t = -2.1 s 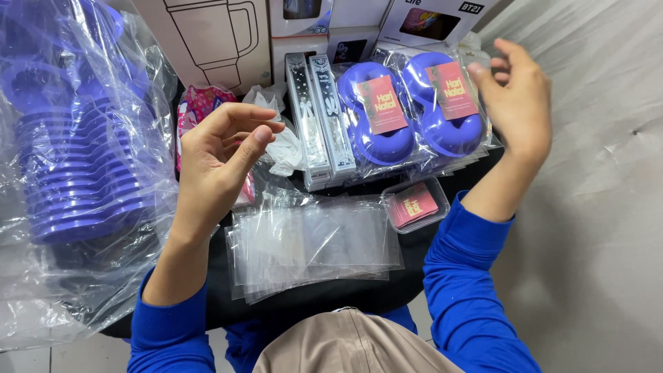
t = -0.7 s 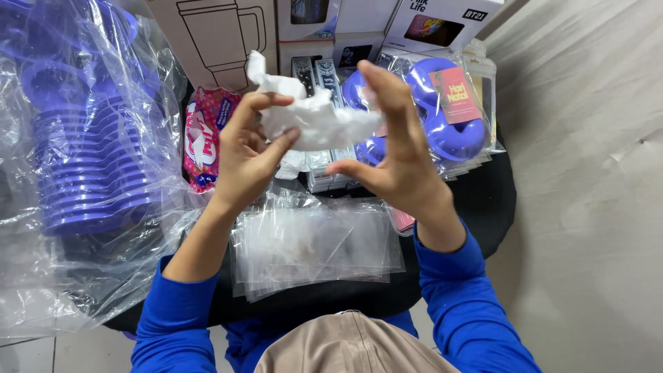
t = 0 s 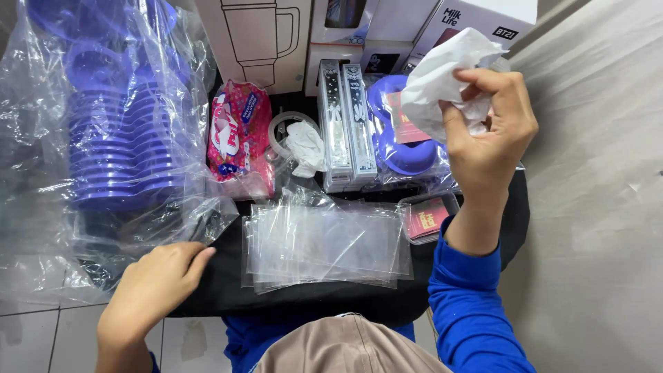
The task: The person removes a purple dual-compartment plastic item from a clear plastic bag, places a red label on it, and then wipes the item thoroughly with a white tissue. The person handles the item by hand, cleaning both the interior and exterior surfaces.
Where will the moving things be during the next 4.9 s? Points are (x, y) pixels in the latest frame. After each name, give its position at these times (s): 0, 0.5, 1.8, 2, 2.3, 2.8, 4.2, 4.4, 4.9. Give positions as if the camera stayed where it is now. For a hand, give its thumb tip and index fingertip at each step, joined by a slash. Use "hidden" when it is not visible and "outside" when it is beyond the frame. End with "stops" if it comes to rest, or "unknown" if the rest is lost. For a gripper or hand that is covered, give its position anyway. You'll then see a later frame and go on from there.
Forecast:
white tissue: (448, 81) (477, 76) (470, 69) (490, 82) (508, 78) (402, 116) (415, 103) (497, 103) (476, 90)
purple two-cup plastic mold: hidden hidden hidden (99, 309) (258, 178) (369, 157) (350, 180) stops
left hand: (209, 251)/(198, 265) (131, 227)/(110, 204) unknown
right hand: (447, 99)/(461, 77) (478, 102)/(487, 82) (469, 92)/(496, 74) (482, 93)/(527, 63) (498, 88)/(510, 68) (400, 109)/(393, 98) (425, 104)/(408, 109) (512, 99)/(497, 91) (483, 110)/(451, 78)

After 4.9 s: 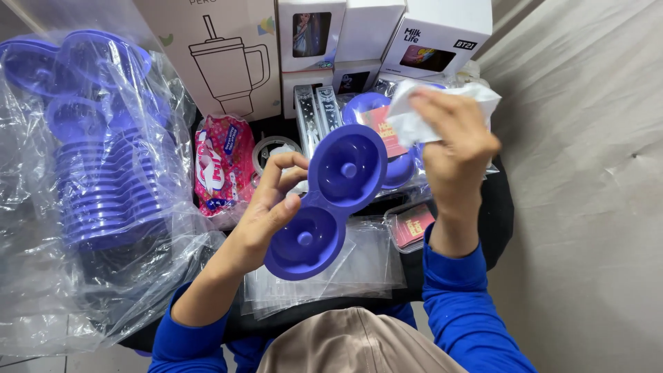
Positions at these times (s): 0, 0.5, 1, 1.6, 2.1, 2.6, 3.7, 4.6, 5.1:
white tissue: (435, 111) (366, 149) (413, 144) (385, 162) (366, 158) (383, 153) (411, 107) (377, 121) (364, 145)
purple two-cup plastic mold: (327, 203) (320, 194) (327, 194) (326, 211) (325, 207) (323, 190) (288, 166) (325, 210) (319, 204)
left hand: (298, 202)/(313, 168) (324, 216)/(308, 163) (304, 199)/(305, 163) (326, 237)/(319, 178) (314, 209)/(314, 168) (290, 188)/(302, 157) (239, 159)/(257, 133) (306, 199)/(321, 153) (293, 195)/(308, 149)
right hand: (445, 128)/(411, 102) (333, 167)/(335, 157) (401, 152)/(409, 166) (375, 174)/(399, 194) (341, 173)/(343, 183) (379, 176)/(400, 123) (399, 141)/(370, 132) (356, 164)/(332, 159) (341, 178)/(330, 166)

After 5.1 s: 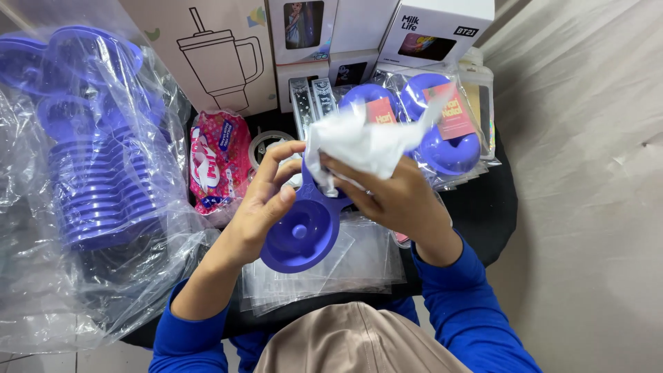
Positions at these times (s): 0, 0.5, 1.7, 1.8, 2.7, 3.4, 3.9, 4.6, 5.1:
white tissue: (360, 140) (370, 158) (392, 125) (353, 154) (435, 139) (414, 135) (376, 155) (329, 171) (322, 196)
purple two-cup plastic mold: (315, 202) (321, 197) (314, 196) (316, 207) (325, 187) (316, 185) (275, 157) (295, 160) (280, 155)
left hand: (287, 193)/(304, 145) (327, 233)/(320, 156) (296, 206)/(300, 148) (315, 221)/(314, 152) (295, 198)/(305, 140) (257, 177)/(300, 134) (207, 155)/(240, 112) (226, 165)/(258, 116) (197, 158)/(239, 114)
right hand: (337, 174)/(325, 163) (342, 162)/(350, 154) (404, 162)/(386, 184) (337, 177)/(337, 199) (444, 143)/(460, 133) (400, 146)/(440, 112) (383, 184)/(350, 171) (352, 174)/(321, 171) (329, 233)/(315, 229)

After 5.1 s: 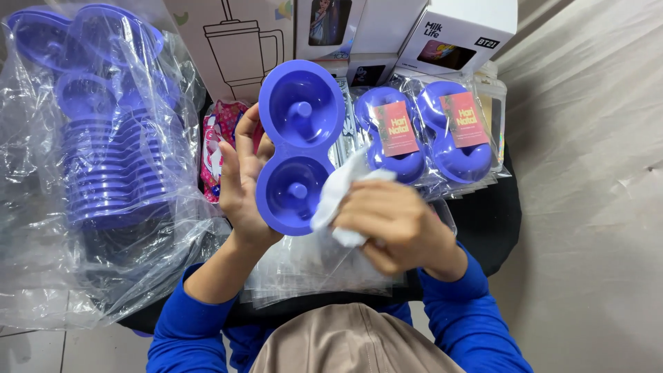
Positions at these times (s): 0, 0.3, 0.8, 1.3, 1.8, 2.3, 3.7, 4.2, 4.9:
white tissue: (342, 194) (354, 162) (346, 173) (336, 184) (325, 187) (320, 192) (315, 187) (326, 211) (319, 195)
purple two-cup plastic mold: (300, 150) (311, 157) (288, 148) (301, 150) (300, 148) (259, 137) (306, 155) (332, 177) (315, 158)
left hand: (221, 147)/(263, 107) (252, 151)/(279, 110) (229, 164)/(240, 112) (259, 166)/(265, 117) (248, 152)/(255, 110) (215, 152)/(208, 110) (258, 149)/(273, 116) (302, 161)/(326, 131) (267, 151)/(285, 116)
right hand: (347, 231)/(333, 226) (350, 197)/(327, 201) (297, 221)/(303, 201) (345, 186)/(343, 168) (332, 213)/(317, 203) (307, 218)/(285, 206) (316, 209)/(288, 209) (308, 221)/(308, 216) (293, 219)/(268, 199)

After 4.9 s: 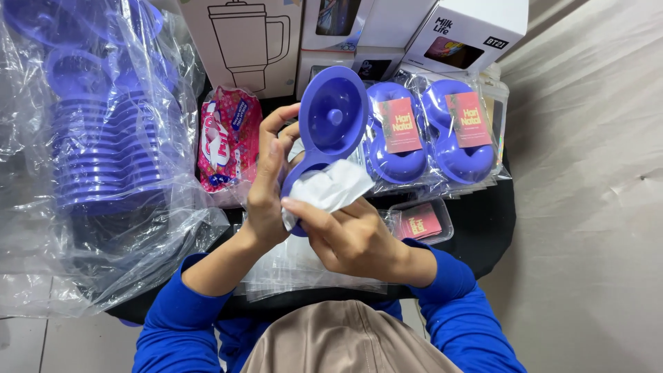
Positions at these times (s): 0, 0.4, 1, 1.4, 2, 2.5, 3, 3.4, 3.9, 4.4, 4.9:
white tissue: (327, 190) (439, 132) (342, 160) (322, 181) (427, 121) (377, 137) (405, 125) (378, 179) (381, 151) (443, 114) (376, 136)
purple two-cup plastic mold: (323, 152) (308, 143) (300, 137) (325, 146) (322, 155) (339, 194) (340, 184) (311, 152) (335, 186) (339, 179) (335, 175)
left hand: (275, 143)/(294, 107) (251, 127)/(278, 95) (249, 128)/(266, 91) (277, 150)/(298, 110) (279, 147)/(298, 105) (334, 189)/(342, 135) (311, 177)/(331, 131) (273, 158)/(283, 100) (332, 193)/(344, 131) (314, 179)/(334, 131) (334, 195)/(339, 139)
right hand: (299, 213)/(276, 192) (438, 169)/(419, 158) (351, 182)/(330, 175) (321, 214)/(311, 200) (436, 143)/(411, 137) (360, 154)/(343, 142) (400, 145)/(379, 138) (379, 183)/(372, 181) (367, 156)/(371, 180) (447, 133)/(437, 143) (367, 160)/(370, 154)

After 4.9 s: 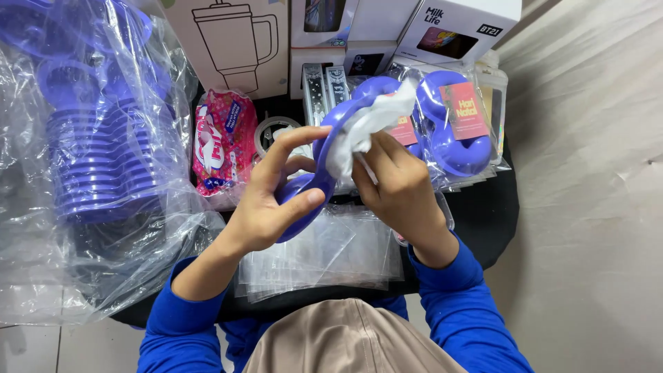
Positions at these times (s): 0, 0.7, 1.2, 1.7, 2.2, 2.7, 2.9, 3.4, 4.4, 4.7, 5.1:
white tissue: (365, 130) (442, 120) (379, 145) (485, 103) (380, 175) (425, 121) (365, 169) (385, 131) (443, 132) (371, 132) (354, 134)
purple two-cup plastic mold: (322, 172) (317, 160) (329, 182) (321, 173) (324, 193) (322, 175) (326, 188) (330, 176) (312, 167) (312, 170) (310, 163)
left hand: (322, 192)/(325, 135) (288, 167)/(294, 110) (330, 201)/(333, 131) (290, 175)/(305, 120) (323, 202)/(339, 143) (292, 172)/(312, 124) (317, 189)/(330, 130) (332, 203)/(334, 141) (280, 166)/(299, 112) (293, 177)/(309, 123) (288, 174)/(298, 116)
right hand: (357, 154)/(359, 148) (449, 161)/(468, 131) (342, 174)/(353, 164) (482, 146)/(484, 134) (373, 171)/(379, 177) (442, 133)/(442, 144) (343, 169)/(357, 186) (356, 172)/(376, 135) (453, 136)/(443, 149) (369, 150)/(369, 152) (326, 184)/(323, 170)

